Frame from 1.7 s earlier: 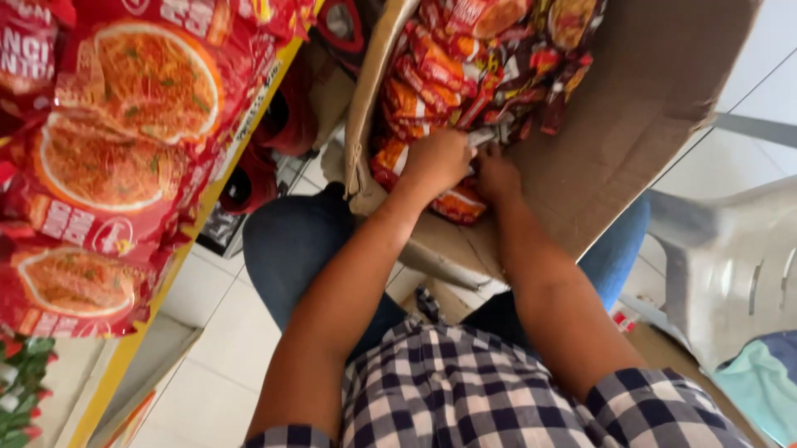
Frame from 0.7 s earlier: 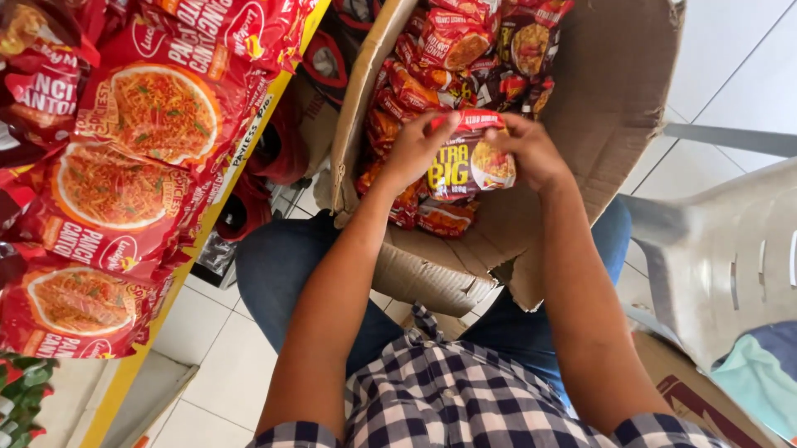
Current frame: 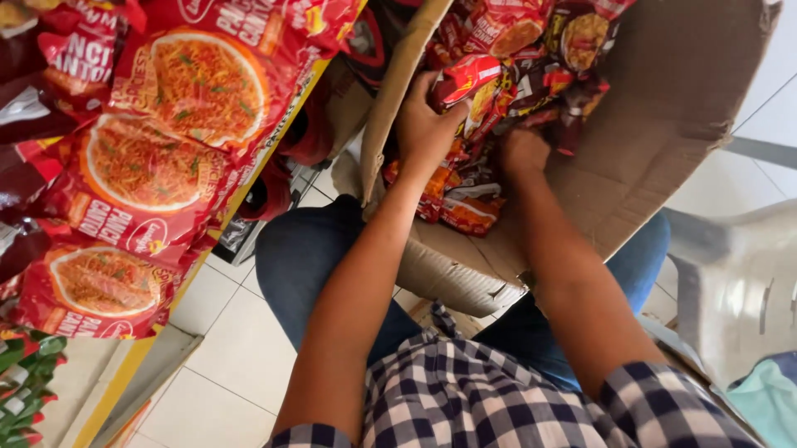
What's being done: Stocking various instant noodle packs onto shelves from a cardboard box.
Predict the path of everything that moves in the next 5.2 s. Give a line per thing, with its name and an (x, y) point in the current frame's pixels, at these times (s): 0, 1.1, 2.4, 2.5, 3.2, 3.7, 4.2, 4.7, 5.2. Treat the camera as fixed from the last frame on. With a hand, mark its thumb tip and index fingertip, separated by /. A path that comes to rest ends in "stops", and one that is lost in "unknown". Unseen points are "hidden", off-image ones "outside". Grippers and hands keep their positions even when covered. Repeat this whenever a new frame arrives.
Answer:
maroon and red Xtra Big noodle packs: (471, 95) (496, 134) (522, 139) (532, 145) hidden hidden hidden hidden hidden
left hand: (468, 100)/(449, 73) (480, 137)/(479, 105) (487, 147)/(485, 104) (484, 157)/(481, 109) unknown
right hand: (512, 138)/(516, 136) (503, 125)/(507, 96) (572, 156)/(571, 137) (553, 183)/(547, 158) outside unknown

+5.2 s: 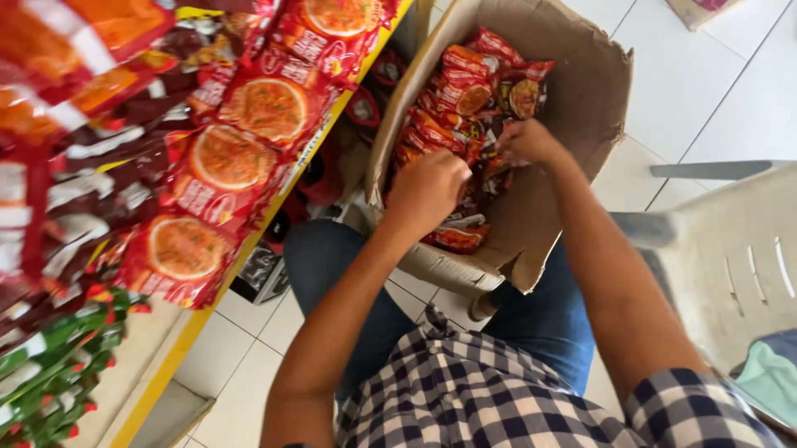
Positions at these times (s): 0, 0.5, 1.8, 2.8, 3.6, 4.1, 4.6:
maroon and red Xtra Big noodle packs: hidden (490, 154) (454, 143) (474, 191) (489, 190) (245, 257) hidden
left hand: (465, 173)/(461, 175) (477, 175)/(465, 180) (453, 171)/(431, 143) (447, 160)/(461, 179) (465, 200)/(454, 171) (173, 377)/(131, 271) unknown
right hand: (499, 151)/(497, 151) (519, 167)/(522, 163) (533, 151)/(543, 133) (464, 150)/(458, 131) (514, 186)/(506, 166) (346, 231)/(312, 171) unknown

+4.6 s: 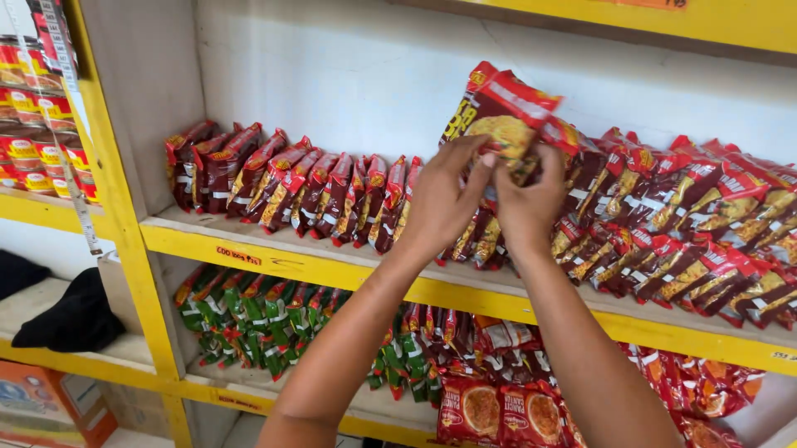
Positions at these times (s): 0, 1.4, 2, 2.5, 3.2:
left hand: (487, 157)/(478, 133) outside outside outside outside
right hand: (498, 162)/(525, 148) outside outside outside outside

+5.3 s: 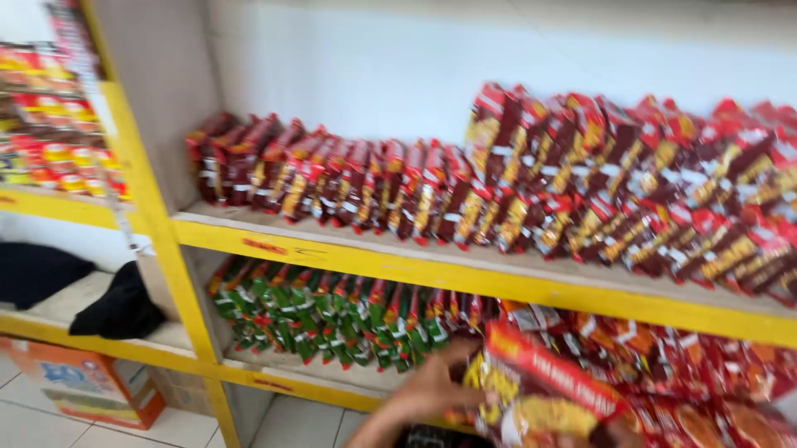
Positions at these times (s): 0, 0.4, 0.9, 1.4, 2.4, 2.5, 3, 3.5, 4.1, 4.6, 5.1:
maroon and red Xtra Big noodle packs: (542, 398) (415, 89) (434, 120) (444, 140) hidden hidden hidden hidden hidden hidden hidden
left hand: (491, 402)/(489, 354) (424, 149)/(411, 119) (430, 146)/(420, 115) (441, 188)/(437, 163) outside outside outside outside outside outside outside

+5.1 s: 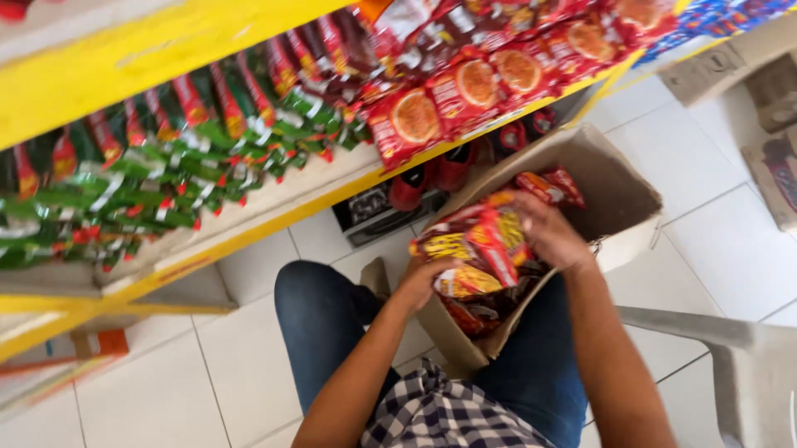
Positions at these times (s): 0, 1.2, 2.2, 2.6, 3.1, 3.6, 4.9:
maroon and red Xtra Big noodle packs: (473, 253) (397, 195) (246, 23) hidden outside outside hidden
left hand: (455, 261)/(456, 246) (363, 203)/(360, 160) (150, 37)/outside unknown
right hand: (513, 232)/(502, 200) (413, 113)/(408, 64) (280, 120)/outside outside outside outside (560, 254)/(559, 252)

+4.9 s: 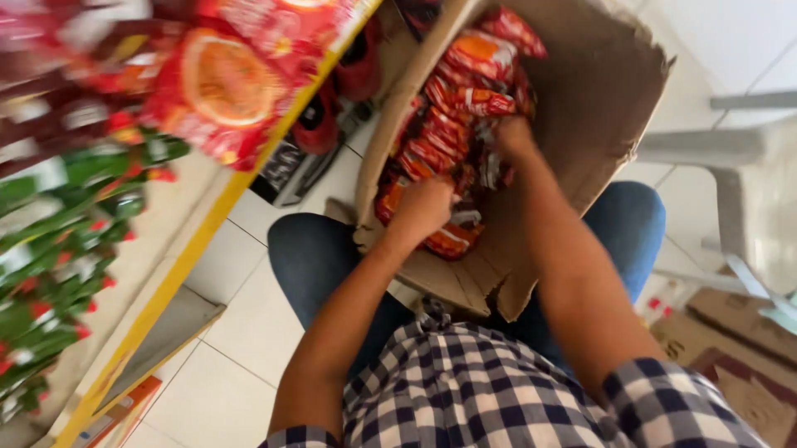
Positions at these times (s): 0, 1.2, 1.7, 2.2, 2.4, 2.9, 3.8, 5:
maroon and red Xtra Big noodle packs: hidden (468, 117) (472, 117) (468, 122) (468, 182) (444, 225) (448, 200) (455, 239)
left hand: (453, 198)/(444, 204) (472, 150)/(466, 136) (471, 146)/(462, 122) (455, 140)/(444, 119) (451, 163)/(448, 148) (416, 227)/(434, 223) (429, 253)/(415, 212) (411, 252)/(398, 234)
right hand: (499, 134)/(497, 132) (530, 108)/(529, 117) (485, 157)/(488, 155) (503, 186)/(501, 184) (481, 166)/(478, 160) (405, 171)/(408, 156) (497, 218)/(466, 195) (492, 210)/(485, 190)

